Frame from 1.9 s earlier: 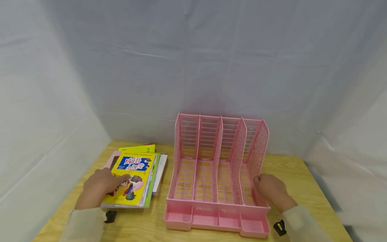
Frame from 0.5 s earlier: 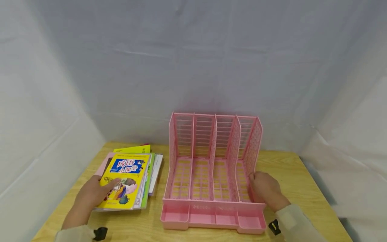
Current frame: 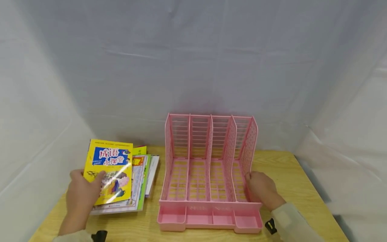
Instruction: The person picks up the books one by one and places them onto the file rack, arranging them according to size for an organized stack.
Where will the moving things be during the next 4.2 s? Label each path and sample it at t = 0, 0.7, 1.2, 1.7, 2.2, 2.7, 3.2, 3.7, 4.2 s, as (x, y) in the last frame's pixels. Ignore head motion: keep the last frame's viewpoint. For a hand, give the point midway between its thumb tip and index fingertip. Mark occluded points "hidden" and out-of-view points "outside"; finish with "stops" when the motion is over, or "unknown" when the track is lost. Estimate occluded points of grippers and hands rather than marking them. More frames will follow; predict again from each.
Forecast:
yellow book with blue title panel: (109, 171) (117, 151) (122, 164) (121, 164) (120, 164) (122, 154) (165, 151) (180, 153) (179, 154)
left hand: (92, 170) (110, 158) (128, 174) (127, 176) (127, 174) (130, 157) (167, 156) (180, 163) (177, 163)

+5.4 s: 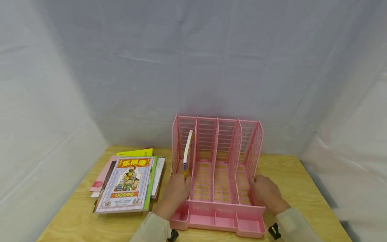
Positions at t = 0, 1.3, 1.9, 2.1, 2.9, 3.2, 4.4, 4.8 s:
lavender book with red title banner: (128, 183) (128, 183) (128, 183) (128, 183) (128, 183) (128, 182) (106, 172) (113, 143)
left hand: (184, 167) (189, 167) (185, 164) (175, 161) (108, 181) (113, 183) (88, 177) (106, 157)

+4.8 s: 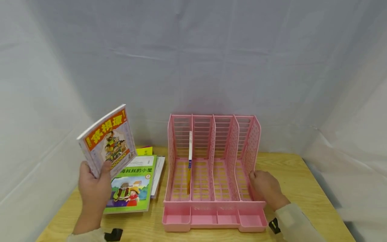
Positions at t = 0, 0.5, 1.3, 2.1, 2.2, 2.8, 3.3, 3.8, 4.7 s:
lavender book with red title banner: (110, 143) (130, 153) (137, 153) (142, 154) (142, 154) (141, 154) (139, 154) (134, 154) (133, 158)
left hand: (104, 157) (132, 170) (138, 166) (140, 168) (140, 168) (140, 168) (139, 169) (137, 170) (135, 173)

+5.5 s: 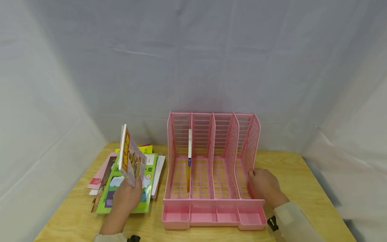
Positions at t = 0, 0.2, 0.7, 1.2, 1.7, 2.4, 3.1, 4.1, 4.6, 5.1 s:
lavender book with red title banner: (132, 157) (127, 158) (125, 158) (153, 155) (180, 152) (186, 153) (187, 157) stops

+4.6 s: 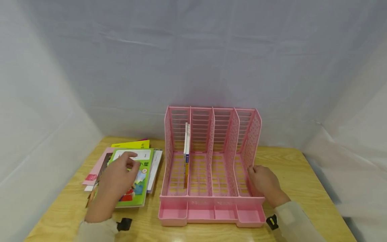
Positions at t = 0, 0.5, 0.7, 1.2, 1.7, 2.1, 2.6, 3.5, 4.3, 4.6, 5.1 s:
green illustrated book: (129, 177) (125, 177) (126, 177) (126, 175) (121, 141) (118, 146) (123, 147) (131, 144) stops
left hand: (136, 159) (111, 173) (112, 171) (110, 176) (109, 154) (121, 159) (123, 162) (129, 159) (133, 157) stops

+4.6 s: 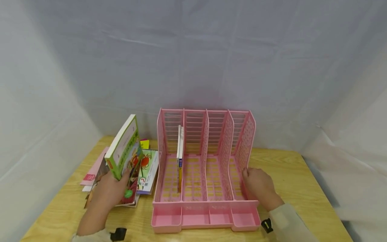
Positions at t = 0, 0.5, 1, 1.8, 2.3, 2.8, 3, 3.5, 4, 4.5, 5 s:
green illustrated book: (125, 149) (124, 150) (124, 150) (124, 150) (125, 151) (113, 156) (143, 152) (165, 151) (179, 155) stops
left hand: (124, 164) (124, 164) (124, 164) (123, 166) (123, 164) (121, 154) (144, 155) (167, 157) (177, 164) (174, 167) (172, 166)

